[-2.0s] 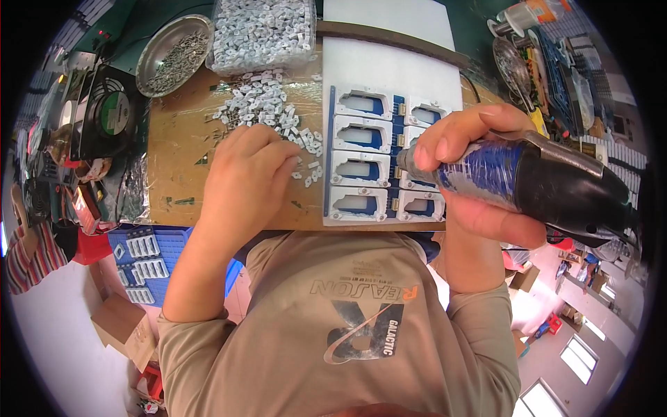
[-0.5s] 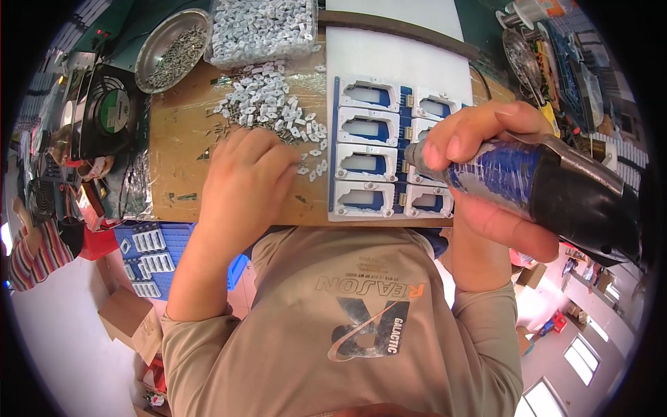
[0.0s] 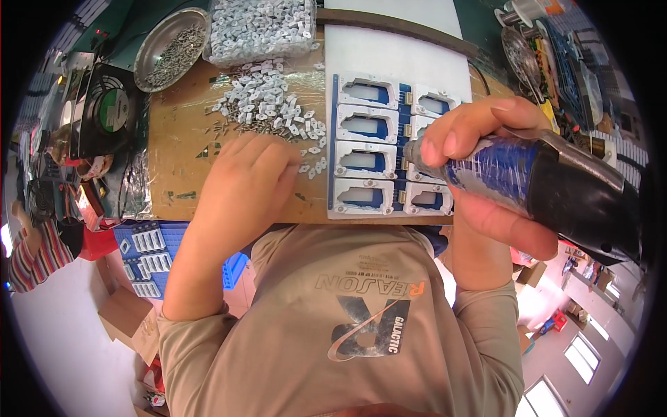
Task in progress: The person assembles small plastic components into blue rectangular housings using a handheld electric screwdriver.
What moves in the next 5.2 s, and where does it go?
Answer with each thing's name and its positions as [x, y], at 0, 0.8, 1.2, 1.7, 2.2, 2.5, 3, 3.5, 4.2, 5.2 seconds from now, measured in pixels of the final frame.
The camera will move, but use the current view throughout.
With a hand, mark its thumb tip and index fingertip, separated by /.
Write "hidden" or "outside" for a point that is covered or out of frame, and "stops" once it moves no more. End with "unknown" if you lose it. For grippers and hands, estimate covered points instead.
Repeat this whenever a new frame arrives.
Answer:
blue and black electric screwdriver: [527, 177] [529, 176] [531, 175] [551, 184] [548, 171] [548, 182] [530, 182] [553, 152] [535, 141] [527, 158]
left hand: [288, 169]/[293, 159] [298, 177]/[299, 170] [296, 181]/[298, 172] [349, 161]/[353, 153] [365, 155]/[368, 146] [365, 156]/[364, 149] [368, 161]/[365, 155] [298, 137]/[297, 125] [292, 147]/[293, 137] [293, 190]/[299, 181]

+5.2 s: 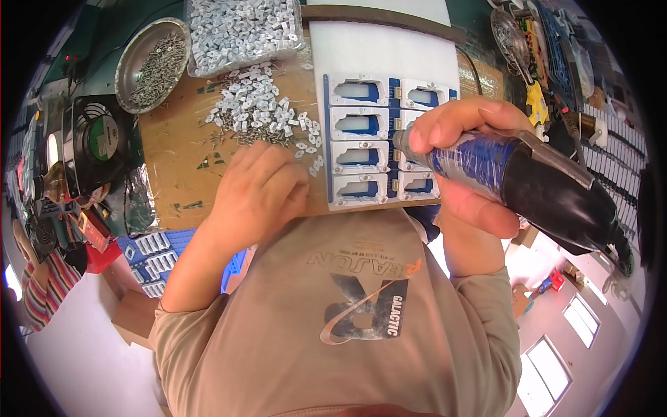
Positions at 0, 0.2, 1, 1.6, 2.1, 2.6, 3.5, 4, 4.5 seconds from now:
blue and black electric screwdriver: [508, 173] [512, 167] [517, 177] [514, 175] [523, 169] [547, 181] [528, 201] [526, 195] [529, 190]
left hand: [293, 187]/[298, 180] [296, 188]/[300, 182] [300, 184]/[301, 178] [303, 187]/[306, 178] [302, 187]/[308, 176] [351, 162]/[359, 151] [378, 147]/[377, 139] stops
right hand: [501, 266]/[489, 99] [513, 261]/[492, 92] [515, 260]/[506, 116] [516, 264]/[498, 112] [527, 256]/[507, 107] [546, 281]/[561, 113] [522, 291]/[516, 131] [512, 292]/[506, 136] [515, 293]/[512, 120]

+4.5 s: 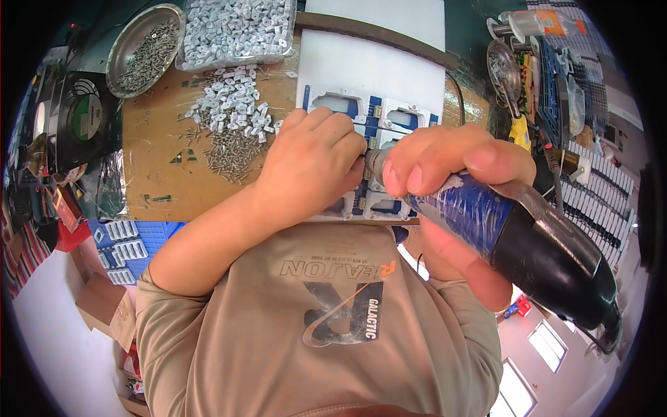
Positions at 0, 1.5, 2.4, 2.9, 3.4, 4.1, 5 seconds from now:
blue and black electric screwdriver: [495, 225] [493, 99] [505, 204] [484, 243] [504, 228] [487, 187] [488, 189]
left hand: [353, 161]/[352, 154] [352, 148]/[351, 140] [351, 159]/[352, 151] [349, 162]/[354, 153] [346, 163]/[352, 153] [256, 173]/[260, 164] [260, 166]/[263, 159]
right hand: [472, 324]/[486, 154] [581, 170]/[414, 27] [507, 281]/[478, 142] [467, 317]/[453, 184] [493, 315]/[513, 159] [481, 277]/[488, 115] [483, 278]/[484, 119]

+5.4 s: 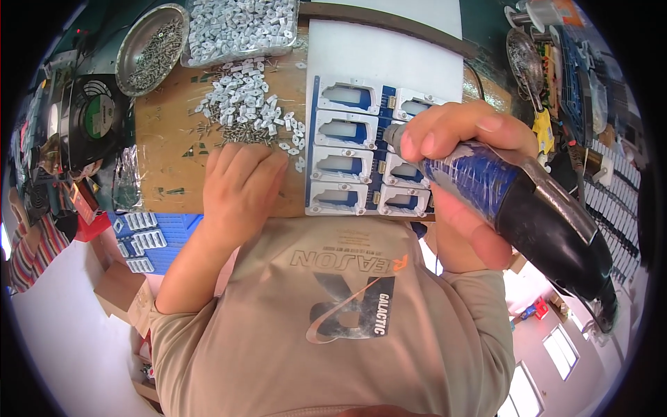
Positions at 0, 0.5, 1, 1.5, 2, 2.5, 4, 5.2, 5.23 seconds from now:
blue and black electric screwdriver: [502, 194] [509, 195] [487, 237] [465, 223] [427, 263] [417, 244] [504, 186] [497, 193] [497, 193]
left hand: [275, 168]/[283, 157] [283, 161]/[284, 155] [318, 145]/[320, 143] [322, 148]/[322, 140] [323, 149]/[321, 143] [326, 149]/[321, 142] [268, 147]/[269, 141] [288, 176]/[299, 162] [287, 176]/[298, 161]
right hand: [484, 290]/[491, 117] [494, 302]/[516, 121] [483, 365]/[486, 121] [452, 342]/[396, 134] [416, 352]/[339, 161] [392, 341]/[319, 132] [498, 281]/[492, 104] [485, 291]/[475, 99] [483, 292]/[473, 103]

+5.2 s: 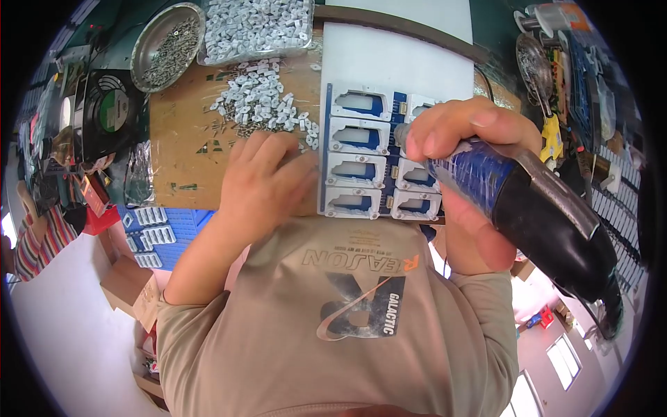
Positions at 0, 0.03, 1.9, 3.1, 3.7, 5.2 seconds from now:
left hand: [301, 175]/[312, 161] [299, 175]/[311, 161] [300, 150]/[308, 133] [296, 179]/[310, 161] [270, 169]/[271, 158] [283, 162]/[281, 157]

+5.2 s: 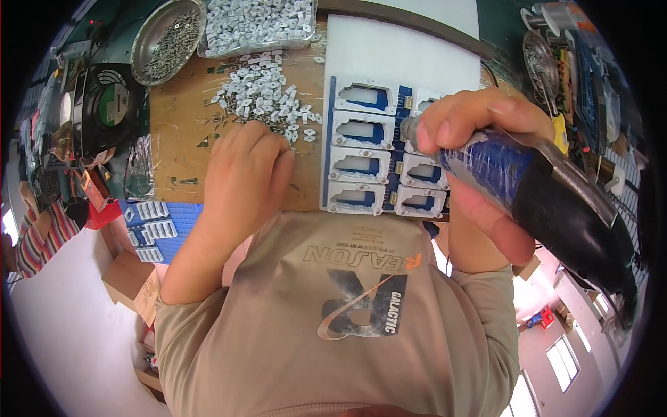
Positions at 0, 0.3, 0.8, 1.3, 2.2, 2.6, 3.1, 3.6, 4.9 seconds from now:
blue and black electric screwdriver: [519, 182] [523, 176] [541, 182] [543, 176] [528, 165] [503, 173] [541, 193] [531, 178] [526, 180]
left hand: [285, 156]/[283, 151] [287, 157]/[286, 148] [308, 152]/[314, 143] [366, 126]/[367, 115] [370, 128]/[366, 120] [373, 129]/[367, 116] [356, 125]/[354, 114] [267, 154]/[263, 147] [304, 147]/[304, 142]
right hand: [502, 278]/[471, 89] [513, 275]/[500, 86] [531, 287]/[536, 87] [535, 314]/[536, 68] [505, 308]/[440, 78] [486, 321]/[437, 94] [523, 316]/[547, 96] [525, 283]/[525, 97] [505, 285]/[494, 97]

